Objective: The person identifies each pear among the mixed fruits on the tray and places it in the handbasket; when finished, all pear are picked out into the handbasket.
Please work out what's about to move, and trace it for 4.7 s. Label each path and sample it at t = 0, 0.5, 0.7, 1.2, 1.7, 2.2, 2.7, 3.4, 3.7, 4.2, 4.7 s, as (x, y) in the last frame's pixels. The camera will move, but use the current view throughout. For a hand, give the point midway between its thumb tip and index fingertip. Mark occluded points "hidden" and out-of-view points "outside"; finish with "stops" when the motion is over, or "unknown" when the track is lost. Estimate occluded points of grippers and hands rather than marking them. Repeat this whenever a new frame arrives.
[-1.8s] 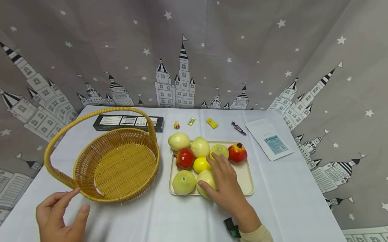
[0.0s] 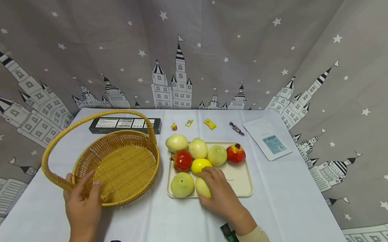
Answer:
pale yellow oval pear: (204, 186) (197, 175) (177, 164) (115, 151) (102, 153) (105, 156) (102, 161) stops
right hand: (191, 183) (184, 172) (164, 163) (102, 148) (89, 152) (92, 156) (89, 151) (195, 143) (207, 143) (204, 149) (205, 148)

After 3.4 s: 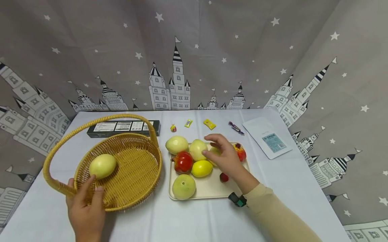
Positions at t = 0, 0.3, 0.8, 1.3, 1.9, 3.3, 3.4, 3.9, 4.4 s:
round green pear: (215, 155) (215, 155) (216, 156) (217, 155) (161, 147) (119, 152) (120, 152) (122, 154) (126, 153)
right hand: (195, 145) (207, 144) (205, 150) (205, 149) (147, 143) (104, 148) (106, 149) (104, 148) (122, 153)

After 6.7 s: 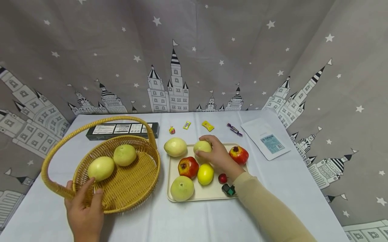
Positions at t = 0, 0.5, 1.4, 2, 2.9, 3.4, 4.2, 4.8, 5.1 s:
pale yellow oval pear: (202, 149) (160, 160) (107, 182) (107, 191) (107, 187) stops
pale yellow pointed pear: (175, 147) (175, 147) (175, 147) (175, 147) (175, 147) (175, 148) (178, 142) (151, 156) (131, 165)
right hand: (190, 144) (146, 159) (94, 185) (92, 186) (158, 142) (168, 146) (170, 141) (144, 154) (124, 163)

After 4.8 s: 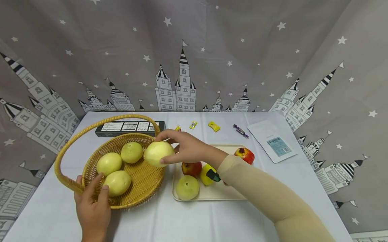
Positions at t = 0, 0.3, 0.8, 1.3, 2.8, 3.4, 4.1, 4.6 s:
pale yellow pointed pear: (159, 154) (139, 162) (143, 180) (139, 182) stops
round green pear: (187, 188) (187, 188) (187, 188) (187, 188) (185, 188) (182, 167) (142, 157) (141, 158)
left hand: (97, 179) (97, 179) (97, 179) (97, 179) (163, 168) (150, 179) (73, 189) (88, 191)
right hand: (152, 152) (132, 160) (135, 162) (139, 154) (175, 187) (173, 167) (133, 155) (132, 155)

